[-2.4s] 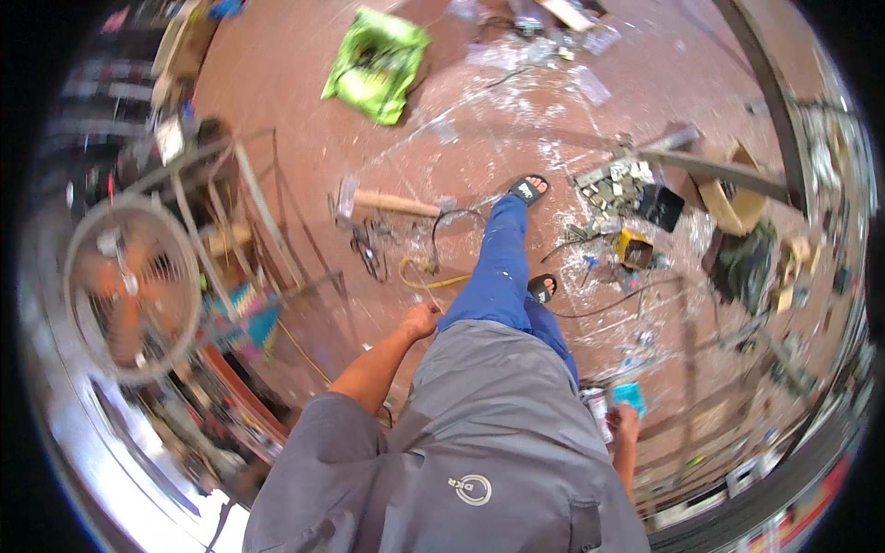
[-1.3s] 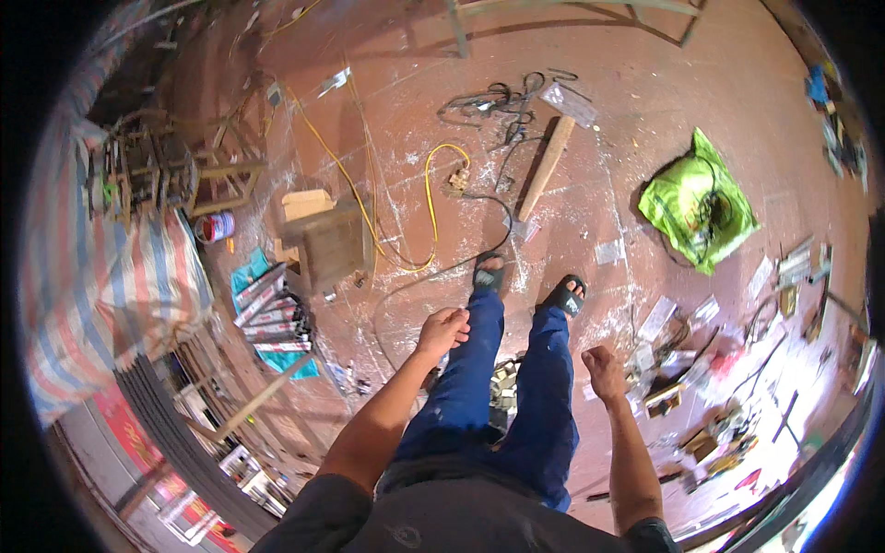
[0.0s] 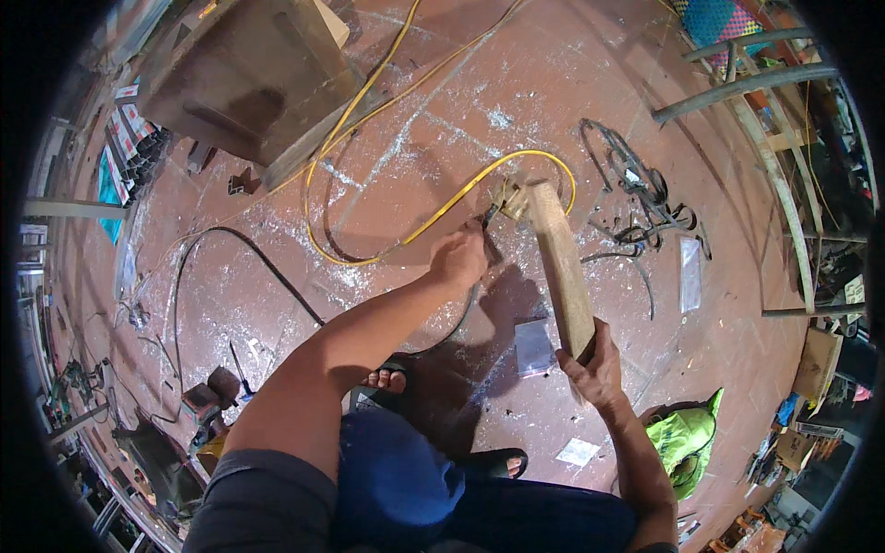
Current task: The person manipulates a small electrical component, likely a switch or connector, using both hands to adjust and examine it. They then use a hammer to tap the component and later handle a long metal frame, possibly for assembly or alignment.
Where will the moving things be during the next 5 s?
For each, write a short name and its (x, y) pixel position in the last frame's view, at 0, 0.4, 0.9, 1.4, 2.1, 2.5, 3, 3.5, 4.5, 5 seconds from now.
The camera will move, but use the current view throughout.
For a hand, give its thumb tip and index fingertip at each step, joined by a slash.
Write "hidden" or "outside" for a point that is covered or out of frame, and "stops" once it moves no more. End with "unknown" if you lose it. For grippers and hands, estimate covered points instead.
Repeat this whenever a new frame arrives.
long wooden block: (563, 274) (581, 189) (554, 218) (561, 242) (620, 314) (623, 332) stops
tan extension socket with yellow cord: (514, 202) (514, 202) (514, 202) (514, 202) (512, 215) (576, 214) (753, 259) (754, 293) (753, 288) (731, 258)
black plug with black cord: (489, 216) (472, 221) (478, 224) (483, 222) (484, 217) (557, 203) (666, 264) (677, 286) (679, 284) (684, 268)
left hand: (487, 249)/(470, 239) (460, 244)/(454, 242) (468, 249)/(456, 242) (470, 245)/(462, 236) (477, 231)/(479, 240) (547, 220)/(554, 232) (729, 344)/(709, 339) (724, 350)/(712, 343) (722, 340)/(711, 331) (732, 321)/(717, 331)
right hand: (562, 353)/(586, 321) (565, 297)/(606, 247) (554, 293)/(586, 257) (554, 297)/(578, 277) (612, 335)/(629, 334) (656, 244)/(637, 239) (836, 242)/(764, 218) (827, 275)/(767, 261) (816, 263)/(762, 263) (793, 227)/(745, 237)

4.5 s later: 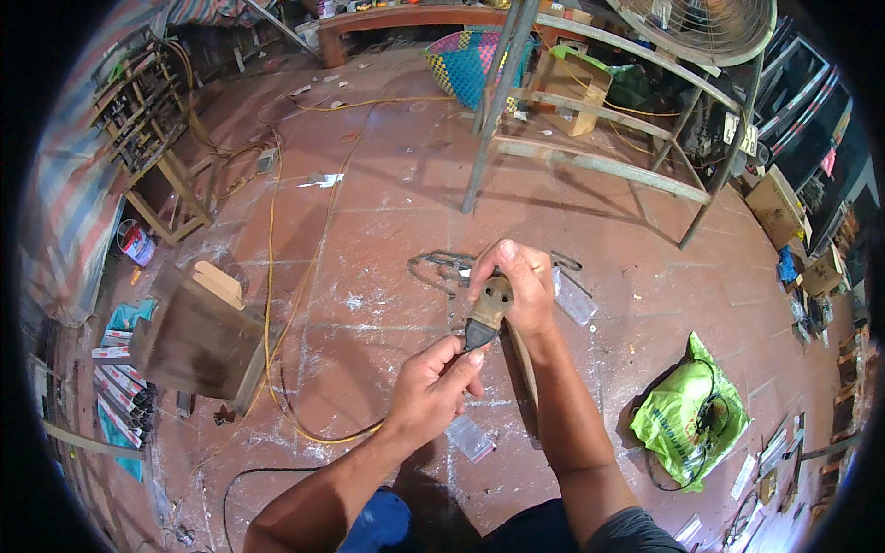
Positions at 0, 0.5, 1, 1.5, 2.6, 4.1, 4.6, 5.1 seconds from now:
tan extension socket with yellow cord: (492, 300) (488, 289) (482, 287) (479, 289) (482, 288) (475, 291) (475, 298) (478, 301)
black plug with black cord: (478, 333) (475, 321) (475, 319) (479, 320) (477, 318) (456, 315) (462, 321) (477, 321)
left hand: (477, 353)/(486, 350) (473, 338)/(488, 347) (473, 338)/(488, 342) (478, 340)/(491, 339) (474, 335)/(484, 348) (454, 326)/(459, 345) (461, 330)/(459, 356) (475, 332)/(477, 355)
right hand: (505, 240)/(479, 283) (501, 229)/(482, 270) (496, 230)/(481, 263) (485, 237)/(476, 267) (493, 233)/(479, 264) (518, 243)/(486, 269) (512, 246)/(483, 275) (507, 240)/(488, 273)

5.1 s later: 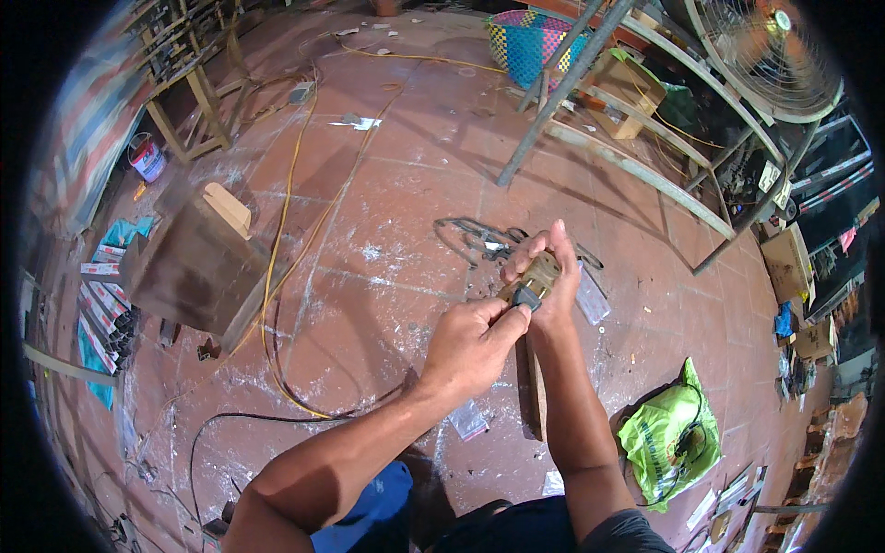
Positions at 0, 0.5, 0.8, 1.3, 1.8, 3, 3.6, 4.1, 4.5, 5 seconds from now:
tan extension socket with yellow cord: (538, 278) (535, 283) (535, 286) (535, 296) (530, 283) (516, 294) (519, 294) (508, 300) (505, 298) (539, 290)
black plug with black cord: (524, 299) (519, 305) (518, 303) (517, 316) (509, 307) (496, 313) (500, 319) (489, 319) (488, 313) (537, 282)
left hand: (523, 310)/(514, 334) (518, 316)/(513, 344) (519, 312)/(525, 334) (524, 323)/(518, 351) (511, 310)/(522, 332) (505, 320)/(503, 342) (516, 327)/(513, 345) (499, 329)/(494, 346) (503, 320)/(493, 338) (507, 353)/(489, 318)
right hand: (565, 222)/(539, 251) (564, 225)/(533, 262) (567, 226)/(533, 264) (555, 235)/(529, 276) (572, 229)/(524, 260) (543, 243)/(522, 269) (559, 243)/(519, 273) (536, 245)/(505, 277) (537, 249)/(507, 274) (569, 238)/(551, 252)

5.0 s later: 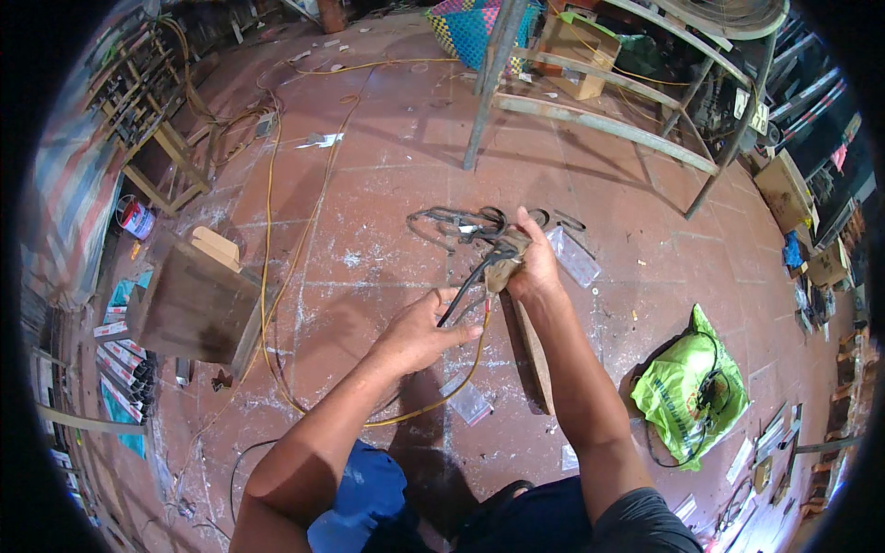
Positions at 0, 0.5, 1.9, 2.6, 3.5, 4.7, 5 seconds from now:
tan extension socket with yellow cord: (505, 260) (472, 245) (431, 238) (438, 224) (448, 215) (474, 261) (474, 261)
black plug with black cord: (501, 253) (458, 216) (425, 209) (421, 189) (450, 187) (497, 260) (497, 260)
left hand: (478, 328)/(460, 297) (470, 315)/(476, 330) (435, 277)/(460, 272) (413, 264)/(448, 266) (444, 283)/(462, 280) (491, 420)/(493, 379) (488, 420)/(493, 378)
right hand: (524, 203)/(510, 221) (512, 196)/(463, 215) (511, 240)/(498, 253) (462, 246)/(428, 269) (460, 239)/(435, 250) (545, 311)/(558, 312) (539, 307)/(555, 308)

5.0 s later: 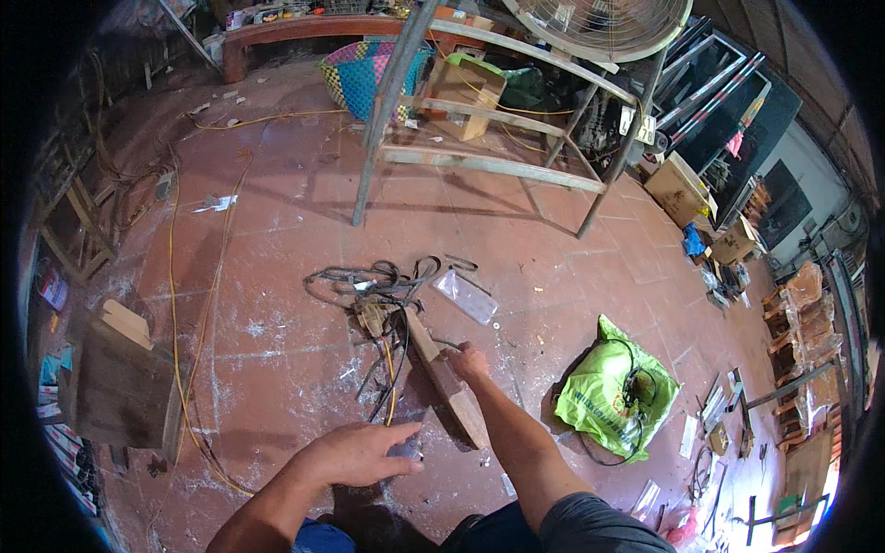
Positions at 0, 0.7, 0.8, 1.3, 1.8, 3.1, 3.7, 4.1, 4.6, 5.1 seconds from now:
right hand: (445, 351)/(462, 349) (448, 352)/(462, 351) (449, 352)/(463, 350) (447, 353)/(463, 351) (447, 352)/(462, 352) (438, 387)/(459, 369) (475, 523)/(475, 516) outside unknown

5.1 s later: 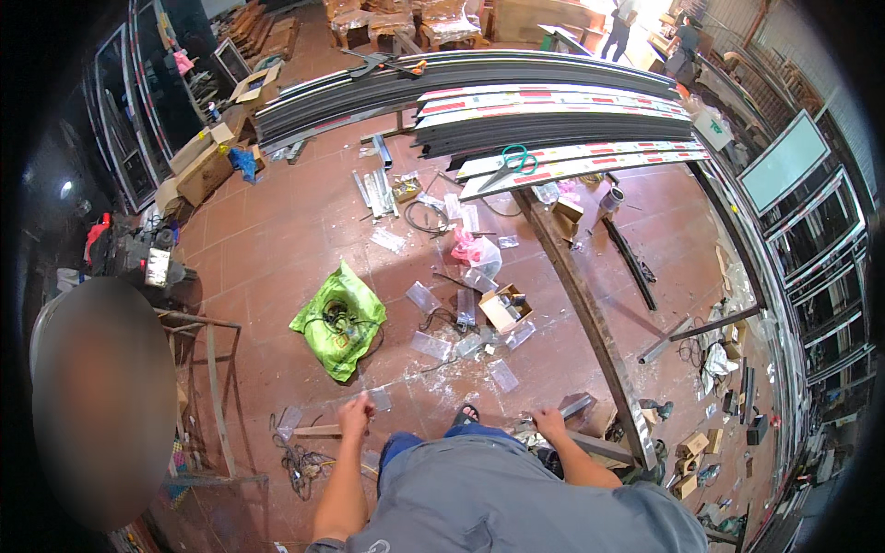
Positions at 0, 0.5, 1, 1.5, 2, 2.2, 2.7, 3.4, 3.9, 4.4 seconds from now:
green-handled scissors: (510, 166) (510, 166) (512, 168) (551, 208) (610, 254) (600, 262) (609, 223) (680, 188) (802, 99) (718, 88)
long dark aluminium profile with white and red film: (584, 167) (584, 167) (584, 167) (584, 167) (604, 166) (608, 188) (612, 203) (619, 185) (780, 86) (650, 70)
left hand: (364, 393)/(371, 405) (422, 312)/(413, 324) (384, 314)/(382, 323) (462, 241)/(457, 228) (480, 207)/(491, 189) (488, 239)/(490, 229) (496, 273)/(476, 250) (431, 124)/(435, 78) (519, 46)/outside (426, 10)/outside
right hand: (530, 411)/(536, 419) (529, 300)/(533, 307) (513, 182)/(502, 170) (553, 205)/(551, 197) (623, 244)/(613, 240) (611, 246)/(605, 244) (611, 211)/(596, 209) (712, 196)/(694, 182) unknown

